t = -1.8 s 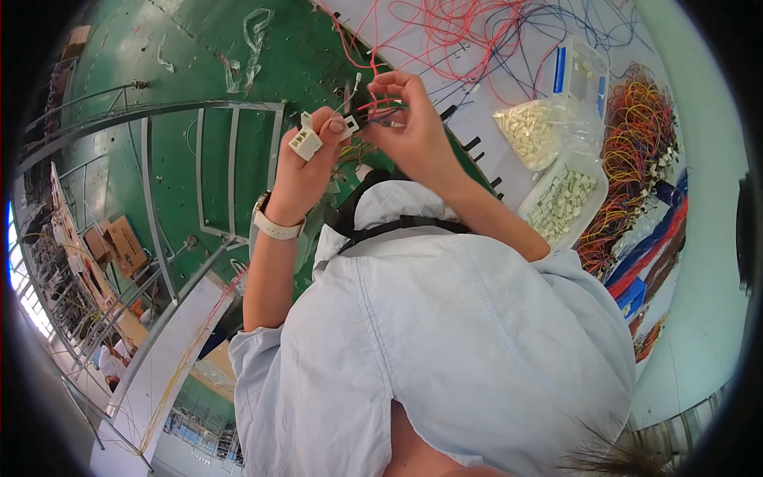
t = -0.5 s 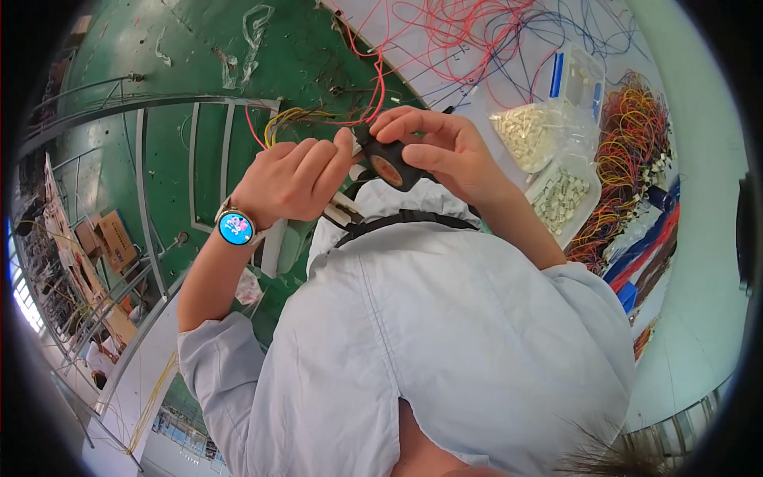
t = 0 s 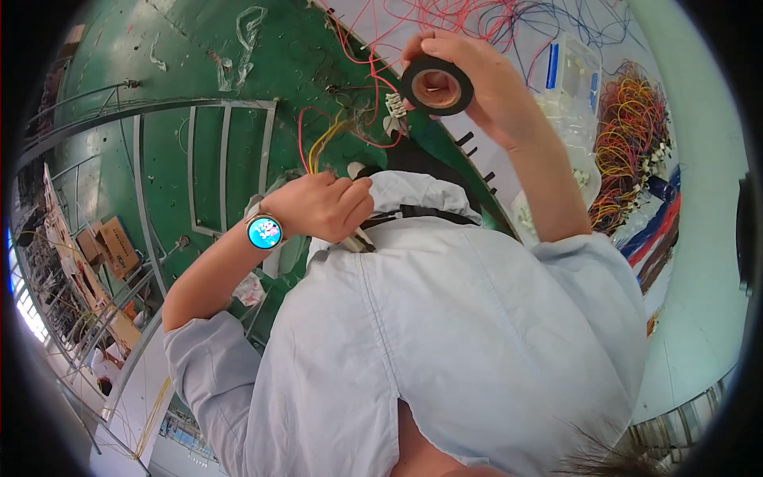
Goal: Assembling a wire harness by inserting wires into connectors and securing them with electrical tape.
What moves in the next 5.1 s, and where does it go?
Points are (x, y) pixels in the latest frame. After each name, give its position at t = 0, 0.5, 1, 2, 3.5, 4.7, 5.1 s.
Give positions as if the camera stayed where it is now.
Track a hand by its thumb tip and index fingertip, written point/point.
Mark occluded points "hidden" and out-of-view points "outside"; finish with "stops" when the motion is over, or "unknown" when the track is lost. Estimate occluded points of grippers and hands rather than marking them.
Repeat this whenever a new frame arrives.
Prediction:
wire harness with white connectors: (352, 149) (363, 139) (352, 134) (352, 151) (317, 151) (339, 136) (347, 131)
roll of black electrical tape: (436, 86) (406, 117) (398, 129) (390, 165) (378, 189) (364, 164) (372, 163)
left hand: (352, 200)/(357, 193) (384, 165)/(356, 124) (369, 141)/(370, 169) (354, 171)/(344, 153) (313, 158)/(303, 152) (331, 134)/(333, 140) (338, 128)/(342, 134)
right hand: (424, 52)/(402, 74) (391, 78)/(379, 96) (384, 94)/(370, 105) (388, 143)/(374, 142) (369, 163)/(346, 164) (354, 140)/(365, 134) (359, 140)/(382, 136)

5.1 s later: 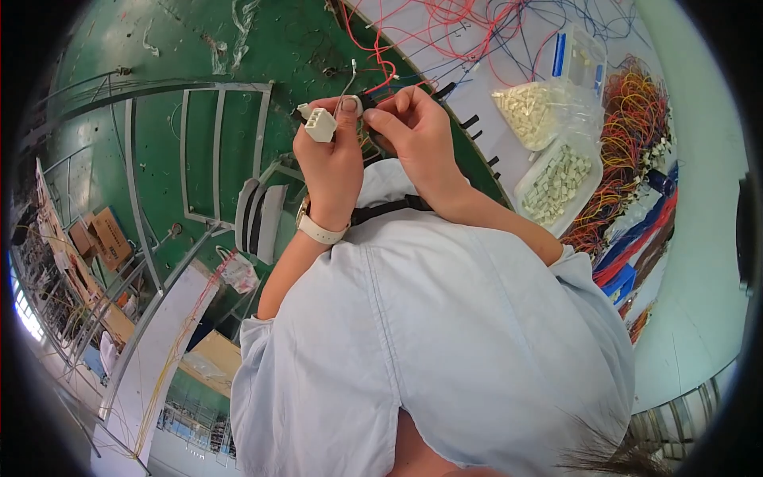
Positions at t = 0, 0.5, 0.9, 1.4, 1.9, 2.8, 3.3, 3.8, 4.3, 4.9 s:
wire harness with white connectors: (358, 105) (355, 107) (356, 114) (348, 107) (342, 123) (350, 105) (350, 100) (360, 122) (367, 143) (347, 144)
roll of black electrical tape: (384, 138) (400, 115) (400, 117) (400, 119) (400, 122) (395, 121) (393, 115) (368, 84) (370, 105) (391, 150)
left hand: (348, 101)/(351, 108) (344, 105)/(343, 110) (340, 138)/(352, 111) (345, 115)/(339, 100) (333, 127)/(331, 122) (336, 103)/(336, 103) (334, 97)/(340, 100) (358, 124)/(355, 122) (365, 165)/(371, 151) (327, 162)/(336, 152)
right hand: (371, 114)/(395, 111) (370, 114)/(392, 99) (366, 119)/(383, 105) (378, 115)/(399, 101) (367, 119)/(402, 109) (365, 114)/(398, 119) (359, 113)/(394, 106) (379, 120)/(366, 105) (382, 125)/(366, 106) (398, 122)/(358, 120)

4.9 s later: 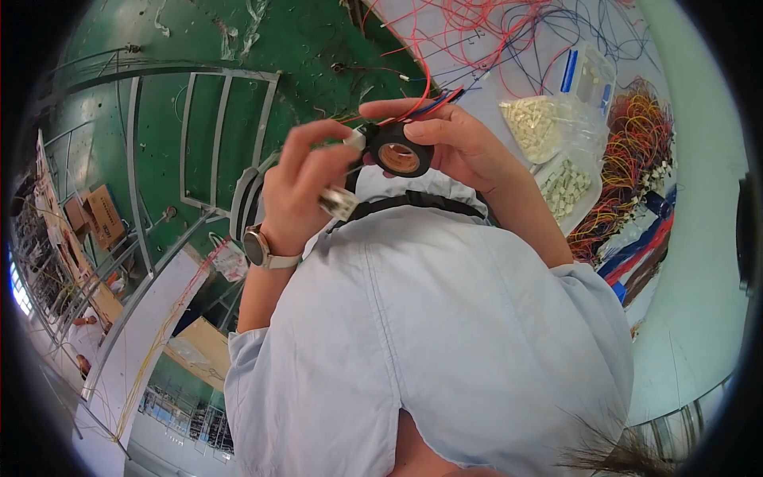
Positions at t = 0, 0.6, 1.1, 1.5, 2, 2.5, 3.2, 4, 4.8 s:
wire harness with white connectors: (356, 140) (353, 124) (362, 128) (366, 123) (375, 122) (376, 125) (383, 98) (386, 92) (377, 117)
roll of black electrical tape: (401, 150) (392, 138) (405, 145) (391, 139) (409, 161) (413, 145) (419, 120) hidden hidden
left hand: (334, 156)/(344, 146) (314, 108)/(340, 130) (368, 133)/(360, 139) (361, 115)/(367, 131) (372, 119)/(366, 124) (370, 120)/(377, 136) (383, 130)/(395, 149) (367, 99)/(369, 105) (364, 104)/(372, 136)
right hand: (411, 123)/(370, 117) (403, 116)/(374, 96) (393, 140)/(384, 107) (386, 152)/(393, 132) (395, 132)/(390, 135) (390, 125)/(389, 125) (408, 81)/(390, 89) (408, 89)/(405, 84) (405, 118)/(399, 112)

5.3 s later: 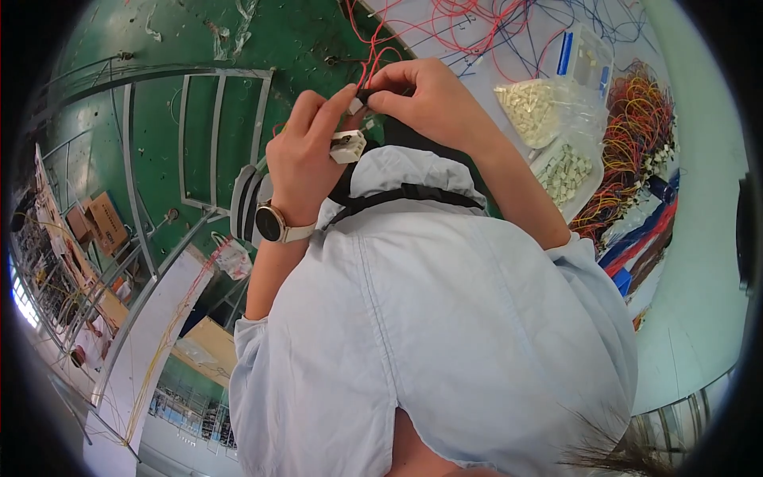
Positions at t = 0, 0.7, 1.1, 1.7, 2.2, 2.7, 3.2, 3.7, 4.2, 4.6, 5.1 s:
wire harness with white connectors: (356, 105) (344, 106) (334, 105) (340, 98) (358, 99) (342, 106) (289, 152) (276, 156) (269, 161) (295, 195) (306, 201)
roll of black electrical tape: hidden (392, 106) (375, 137) (369, 115) (396, 75) (343, 65) (313, 122) (296, 144) (300, 147) (268, 150) (343, 171)
left hand: (354, 119)/(354, 88) (331, 102)/(337, 103) (334, 102)/(333, 102) (327, 93)/(339, 105) (364, 113)/(359, 121) (349, 128)/(335, 117) (281, 152)/(268, 140) (283, 156)/(265, 144) (266, 161)/(269, 158) (275, 198)/(295, 179) (304, 196)/(298, 194)
right hand: (378, 102)/(376, 97) (363, 109)/(374, 104) (354, 108)/(357, 116) (365, 119)/(369, 65) (397, 91)/(381, 63) (358, 51)/(332, 57) (295, 85)/(266, 95) (305, 147)/(281, 128) (320, 158)/(288, 116) (317, 168)/(282, 105) (350, 203)/(297, 157)

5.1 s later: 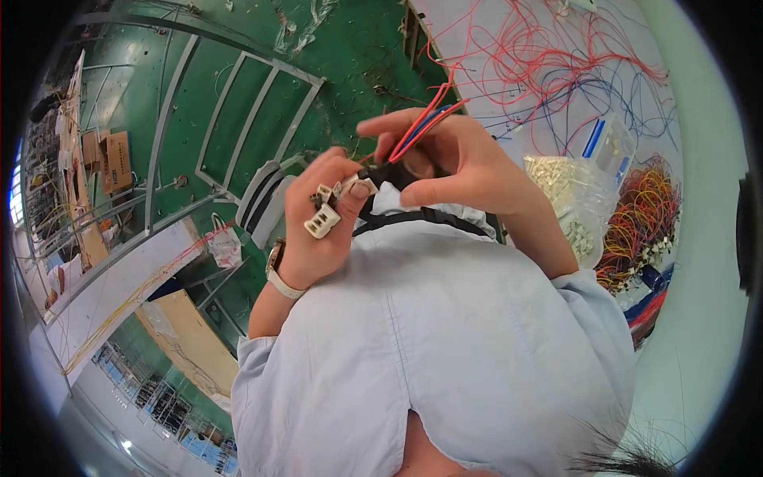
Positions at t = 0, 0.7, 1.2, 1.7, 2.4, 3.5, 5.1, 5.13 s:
wire harness with white connectors: (368, 185) (374, 211) (364, 192) (373, 197) (371, 205) (412, 175) (385, 176) (386, 178)
roll of black electrical tape: (412, 168) (420, 159) (424, 180) (485, 188) (485, 174) (440, 157) (458, 145) (477, 188)
left hand: (365, 181)/(360, 178) (360, 197)/(369, 206) (355, 185)/(363, 203) (350, 186)/(383, 181) (349, 201)/(376, 186) (402, 184)/(400, 200) (371, 177)/(375, 195) (372, 178)/(376, 196)
right hand: (409, 199)/(377, 143) (416, 184)/(386, 127) (436, 198)/(416, 169) (535, 137)/(446, 134) (495, 129)/(453, 136) (475, 188)/(424, 132) (453, 139)/(417, 98) (501, 144)/(432, 127)

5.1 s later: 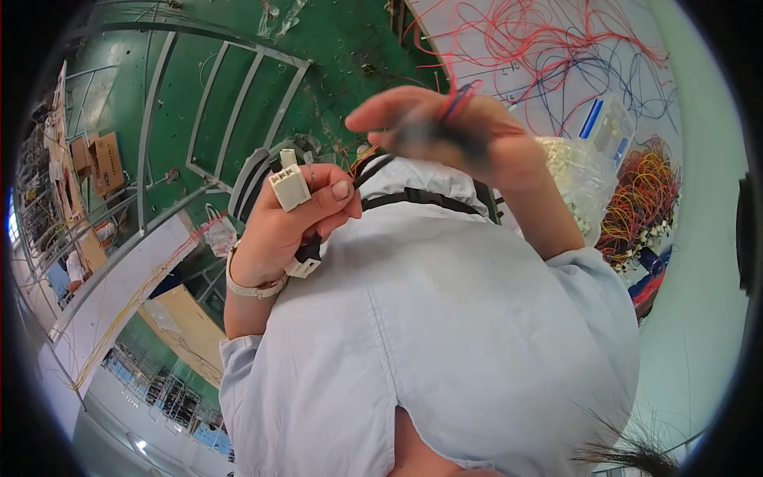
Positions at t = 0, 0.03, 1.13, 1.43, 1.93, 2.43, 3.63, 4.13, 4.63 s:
wire harness with white connectors: (359, 181) (359, 185) (398, 170) (391, 185) (382, 216) (400, 191) (402, 226) (398, 239) (376, 179)
roll of black electrical tape: (439, 143) (459, 196) (482, 152) (445, 175) (455, 230) (418, 180) (468, 250) hidden hidden
left hand: (345, 181)/(351, 199) (347, 182)/(352, 200) (381, 166)/(394, 193) (374, 190)/(387, 205) (355, 206)/(364, 225) (391, 184)/(391, 215) (386, 199)/(381, 243) (391, 230)/(374, 261) (355, 185)/(363, 208)
right hand: (433, 137)/(390, 93) (487, 145)/(406, 127) (500, 176)/(409, 144) (447, 215)/(408, 171) (508, 216)/(430, 200) (423, 201)/(400, 143) (544, 222)/(474, 219) (462, 240)/(469, 230) (536, 100)/(543, 103)

